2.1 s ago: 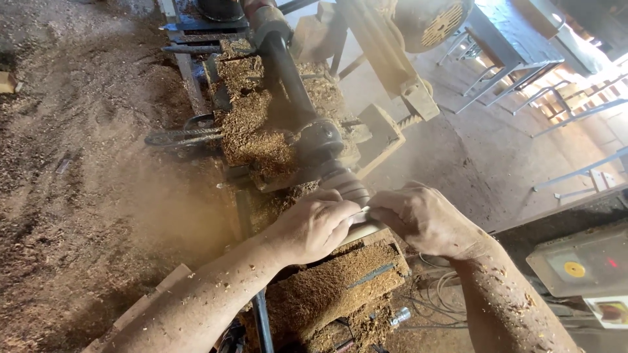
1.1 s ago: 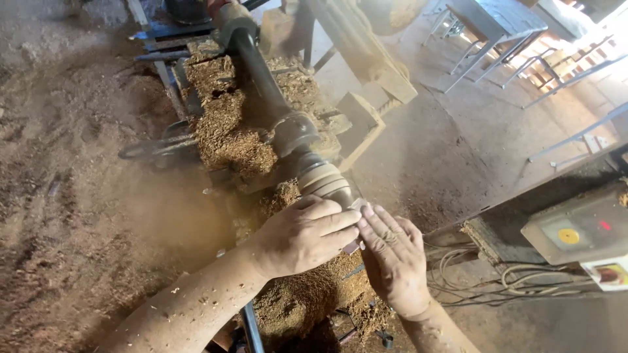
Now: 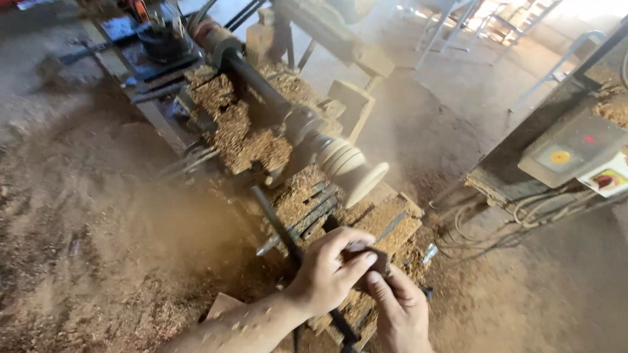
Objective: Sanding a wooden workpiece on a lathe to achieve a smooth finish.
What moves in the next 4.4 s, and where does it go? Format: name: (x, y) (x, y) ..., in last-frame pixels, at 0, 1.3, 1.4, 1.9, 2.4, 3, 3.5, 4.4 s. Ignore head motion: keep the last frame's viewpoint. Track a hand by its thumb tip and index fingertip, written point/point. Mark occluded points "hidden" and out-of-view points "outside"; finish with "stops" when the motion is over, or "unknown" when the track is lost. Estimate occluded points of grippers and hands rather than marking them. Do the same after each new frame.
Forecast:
folded brown sandpaper: (369, 263) (306, 224) (301, 230) (292, 227) (329, 146) (350, 153) (342, 164) (351, 153)
left hand: (370, 255)/(372, 242) (282, 215)/(291, 239) (275, 225)/(295, 230) (278, 215)/(284, 205) (316, 147)/(335, 147) (340, 151)/(349, 153) (341, 148)/(337, 153) (334, 147)/(350, 154)
right hand: (371, 279)/(367, 260) (303, 241)/(291, 242) (307, 245)/(295, 245) (287, 237)/(281, 248) (286, 222)/(288, 228) (287, 211)/(291, 211) (289, 214)/(298, 210) (284, 167)/(342, 159)

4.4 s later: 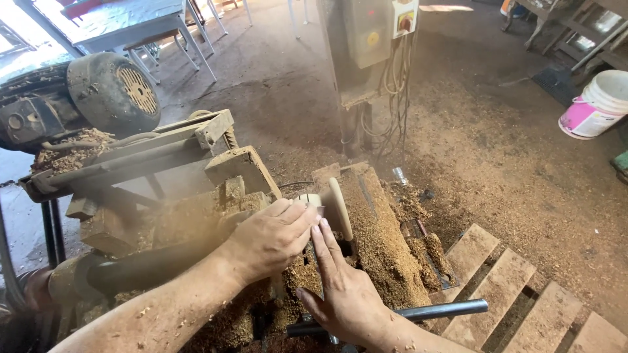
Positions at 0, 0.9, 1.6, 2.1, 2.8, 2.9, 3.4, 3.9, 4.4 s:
folded brown sandpaper: (316, 212) (318, 209) (310, 213) (316, 212) (309, 211) (310, 213) (311, 209) (306, 211) (302, 214)
left hand: (300, 225)/(316, 212) (297, 221)/(318, 211) (293, 226)/(292, 243) (302, 224)/(300, 238) (305, 224)/(297, 238) (307, 224)/(297, 238) (311, 223)/(300, 230) (306, 227)/(296, 235) (292, 229)/(291, 239)
right hand: (296, 292)/(318, 225) (294, 288)/(321, 221) (290, 286)/(314, 222) (294, 284)/(322, 222) (292, 282)/(316, 220) (291, 282)/(320, 219) (292, 281)/(320, 220) (282, 288)/(309, 217) (286, 287)/(307, 220)

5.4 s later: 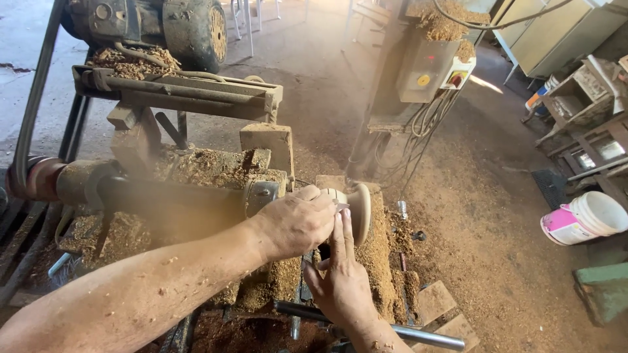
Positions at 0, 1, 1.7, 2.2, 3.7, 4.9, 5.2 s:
folded brown sandpaper: (339, 207) (331, 210) (330, 211) (297, 266) (303, 196) (298, 197) hidden
left hand: (325, 214)/(321, 224) (314, 219)/(322, 218) (319, 224)/(321, 226) (293, 277)/(301, 274) (310, 316)/(329, 287) (315, 318)/(332, 290) (318, 319)/(331, 289)
right hand: (304, 266)/(340, 215) (298, 266)/(329, 216) (305, 265)/(330, 216) (308, 272)/(319, 239) (327, 209)/(303, 200) (304, 211)/(304, 199) (317, 209)/(307, 199)

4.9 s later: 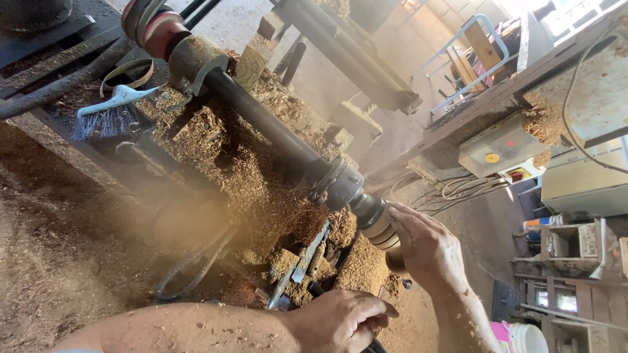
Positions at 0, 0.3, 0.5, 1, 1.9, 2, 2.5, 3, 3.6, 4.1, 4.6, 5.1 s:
folded brown sandpaper: (390, 208) hidden hidden hidden (396, 278) (400, 279) (413, 235) (410, 233) (418, 231) (417, 230) (420, 233) (425, 237)
left hand: (371, 331)/(397, 315) (372, 333)/(397, 315) (373, 332)/(398, 316) (374, 332)/(396, 314) (398, 278)/(417, 284) (401, 277)/(422, 281) (409, 292)/(407, 271) (394, 300)/(414, 235) (403, 296)/(407, 231) (402, 295)/(406, 232) (402, 295)/(407, 234) (403, 294)/(410, 237)
right hand: (391, 224)/(390, 212) (404, 230)/(399, 215) (405, 227)/(395, 212) (405, 224)/(399, 212) (378, 308)/(393, 284) (384, 306)/(393, 282) (409, 260)/(404, 232) (406, 251)/(406, 225) (398, 250)/(405, 222) (399, 250)/(404, 222) (399, 251)/(406, 223) (407, 252)/(410, 225)

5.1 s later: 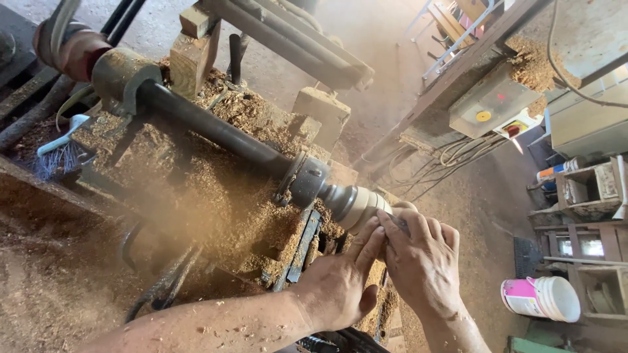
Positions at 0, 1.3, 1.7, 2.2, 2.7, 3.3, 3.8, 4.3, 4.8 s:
folded brown sandpaper: (395, 223) (374, 261) (382, 250) (384, 251) (395, 188) (395, 195) (407, 190) (416, 226) (416, 226)
left hand: (377, 290)/(380, 226) (363, 281)/(369, 252) (346, 272)/(406, 267) (382, 249)/(394, 251) (392, 196)/(392, 194) (387, 206)/(392, 194) (387, 197)/(393, 195) (418, 223)/(402, 232) (416, 231)/(396, 232)
right hand: (380, 242)/(380, 212) (358, 277)/(362, 242) (371, 270)/(361, 266) (390, 308)/(387, 257) (357, 291)/(378, 258) (360, 287)/(380, 248) (360, 290)/(377, 252) (359, 280)/(411, 242) (350, 280)/(391, 242)

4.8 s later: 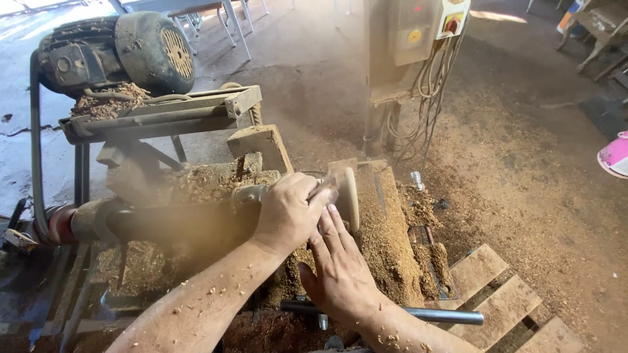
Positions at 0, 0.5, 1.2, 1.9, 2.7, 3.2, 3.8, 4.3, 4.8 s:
left hand: (330, 192)/(313, 204) (324, 194)/(318, 198) (324, 192)/(316, 195) (317, 191)/(308, 197) (331, 191)/(322, 195) (317, 192)/(312, 197) (318, 194)/(310, 201) (315, 195)/(303, 205) (323, 194)/(321, 193)

